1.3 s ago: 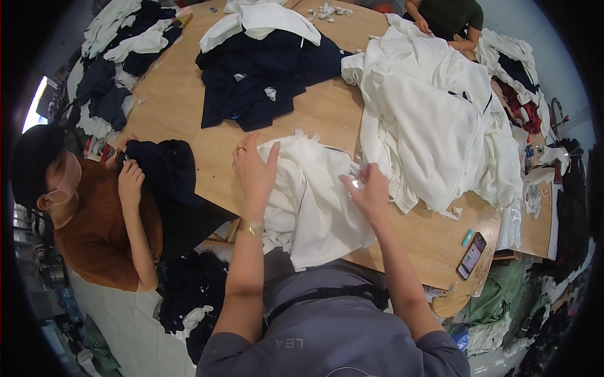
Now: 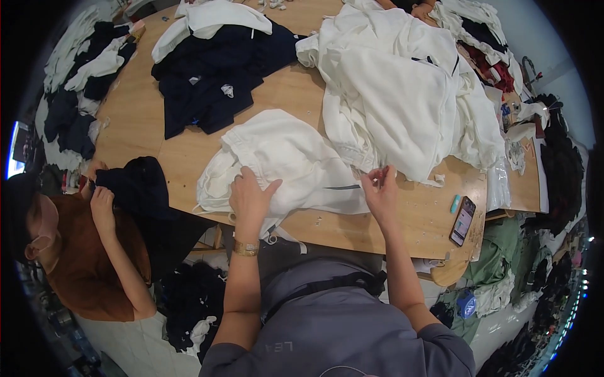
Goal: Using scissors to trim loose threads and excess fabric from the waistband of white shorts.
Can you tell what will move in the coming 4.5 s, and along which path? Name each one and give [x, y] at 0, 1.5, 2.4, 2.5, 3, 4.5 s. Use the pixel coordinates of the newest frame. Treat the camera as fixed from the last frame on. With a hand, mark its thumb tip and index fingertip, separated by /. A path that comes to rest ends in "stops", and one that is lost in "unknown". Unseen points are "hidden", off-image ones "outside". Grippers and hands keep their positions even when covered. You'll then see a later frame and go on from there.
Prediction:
metal thread snips: [376, 179] [317, 187] [328, 187] [341, 193] [364, 196] [327, 199]
left hand: [276, 179]/[254, 179] [290, 193]/[295, 182] [287, 204]/[292, 197] [284, 210]/[286, 204] [243, 199]/[238, 201] [238, 155]/[252, 158]
right hand: [365, 176]/[377, 176] [313, 197]/[332, 195] [317, 198]/[323, 193] [329, 204]/[330, 203] [346, 196]/[349, 191] [322, 202]/[322, 190]

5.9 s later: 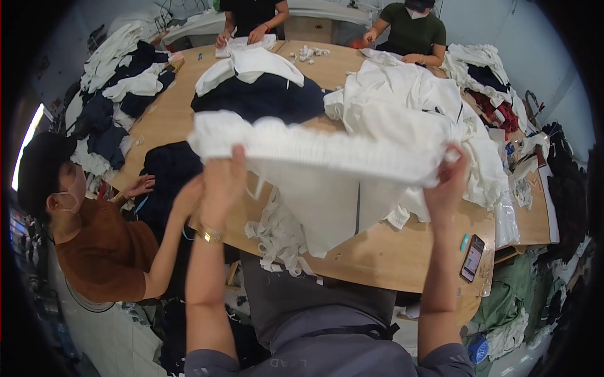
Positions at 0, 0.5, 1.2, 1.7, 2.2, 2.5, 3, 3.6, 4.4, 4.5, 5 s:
white shorts with navy side stripe: [321, 170] [304, 204] [305, 197] [315, 198] [310, 197] stops
metal thread snips: [447, 162] [404, 219] [351, 228] [355, 224] [353, 223] [355, 219] [364, 226] [342, 228] [340, 227] [341, 227] [374, 212]
left hand: [238, 147]/[238, 142] [311, 246]/[329, 250] [298, 211]/[316, 201] [314, 215]/[324, 208] [309, 212]/[322, 207] [310, 217]/[319, 209] [308, 207]/[313, 196] [309, 211]/[316, 202] [307, 210]/[314, 203] [308, 211]/[315, 204] [299, 207]/[322, 195]
right hand: [425, 170]/[443, 150] [380, 228]/[393, 212] [331, 227]/[340, 226] [334, 230]/[335, 235] [328, 229]/[336, 235] [330, 225]/[332, 231] [346, 239]/[352, 240] [338, 234]/[354, 231] [338, 233]/[353, 233] [338, 232]/[353, 232] [351, 222]/[360, 221]

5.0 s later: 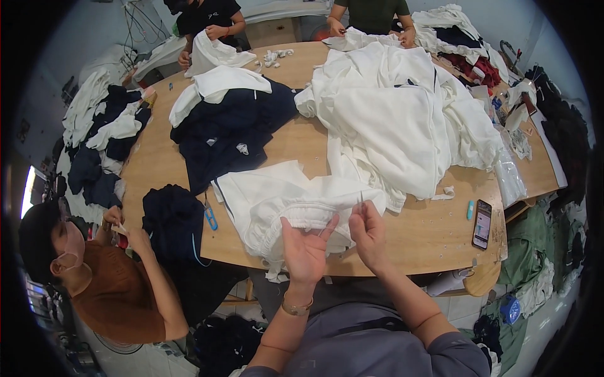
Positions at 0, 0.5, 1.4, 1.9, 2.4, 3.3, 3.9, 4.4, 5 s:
metal thread snips: [361, 205] [339, 256] [337, 218] [348, 208] [337, 228] [340, 220] [340, 230] [332, 227] [333, 217]
left hand: [285, 217]/[306, 200] [299, 217]/[313, 214] [304, 224]/[319, 220] [307, 220]/[314, 214] [295, 220]/[304, 210] [302, 224]/[308, 217] [296, 222]/[305, 210] [300, 225]/[308, 216] [309, 226]/[313, 227]
right hand: [341, 220]/[350, 216] [327, 257]/[326, 248] [321, 225]/[330, 220] [331, 221]/[332, 230] [325, 233]/[336, 224] [329, 223]/[335, 219] [326, 242]/[334, 233] [324, 236]/[337, 225] [321, 227]/[326, 224]

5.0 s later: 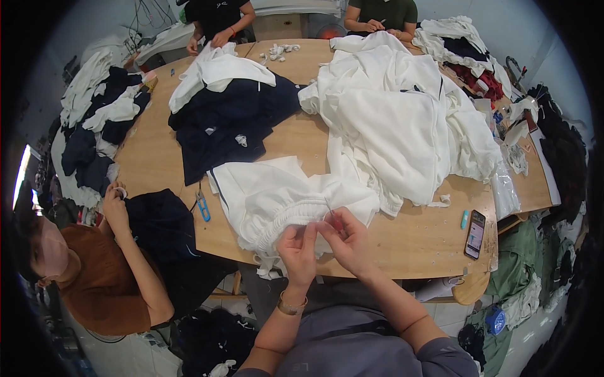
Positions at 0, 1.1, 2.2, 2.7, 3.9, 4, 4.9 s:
metal thread snips: [333, 217] [325, 229] [324, 226] [336, 229] [348, 230] [325, 234] [333, 229]
left hand: [308, 223]/[312, 225] [298, 222]/[305, 214] [300, 221]/[307, 212] [293, 222]/[303, 213] [301, 217]/[309, 216] [302, 222]/[310, 222] [296, 219]/[298, 211]
right hand: [321, 226]/[325, 223] [321, 236]/[335, 231] [317, 234]/[334, 228] [311, 240]/[326, 222] [340, 221]/[344, 207] [328, 227]/[329, 211] [322, 232]/[338, 229]

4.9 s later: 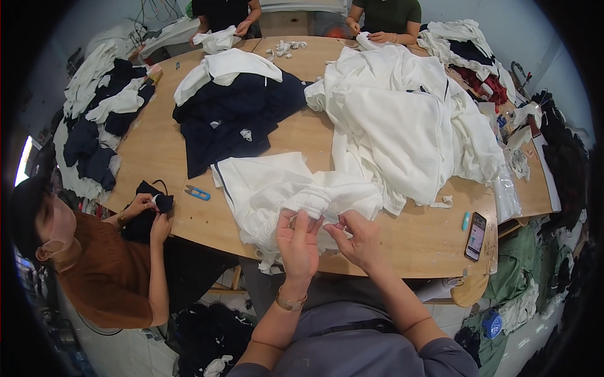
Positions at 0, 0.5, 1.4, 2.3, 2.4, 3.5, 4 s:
metal thread snips: [337, 225] [349, 218] [351, 236] [328, 224] [328, 224] [351, 210] [325, 231]
left hand: [300, 214]/[302, 206] [303, 213]/[307, 206] [305, 208]/[308, 208] [300, 216]/[302, 212] [300, 216]/[302, 212] [309, 218]/[315, 213] [308, 222]/[314, 219]
right hand: [326, 228]/[341, 225] [331, 223]/[343, 216] [333, 235]/[339, 222] [324, 233]/[338, 228] [323, 233]/[338, 228] [331, 222]/[334, 217] [326, 228]/[326, 213]

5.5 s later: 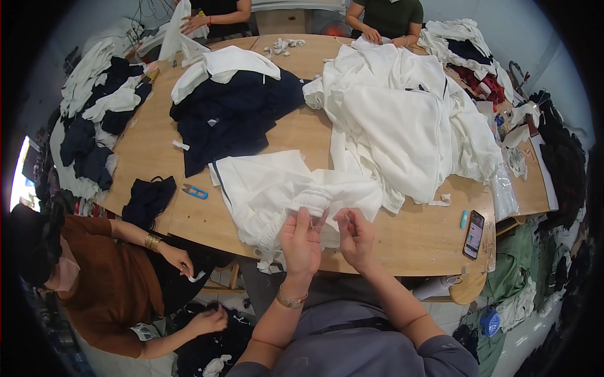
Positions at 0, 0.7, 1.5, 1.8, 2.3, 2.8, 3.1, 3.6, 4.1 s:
metal thread snips: [351, 224] [328, 220] [348, 219] [350, 219] [356, 216] [362, 214] [337, 217] [352, 226] [347, 220]
left hand: [300, 210]/[310, 202] [301, 212]/[309, 209] [301, 214]/[309, 202] [306, 219]/[308, 204] [306, 218]/[308, 203] [306, 210]/[315, 201] [305, 210]/[306, 202] [312, 215]/[309, 210] [317, 214]/[316, 210]
right hand: [332, 223]/[337, 214] [322, 228]/[337, 222] [329, 216]/[348, 208] [335, 207]/[346, 203] [340, 205]/[350, 203] [341, 214]/[354, 211] [333, 228]/[348, 227] [335, 223]/[341, 211] [333, 222]/[335, 210]

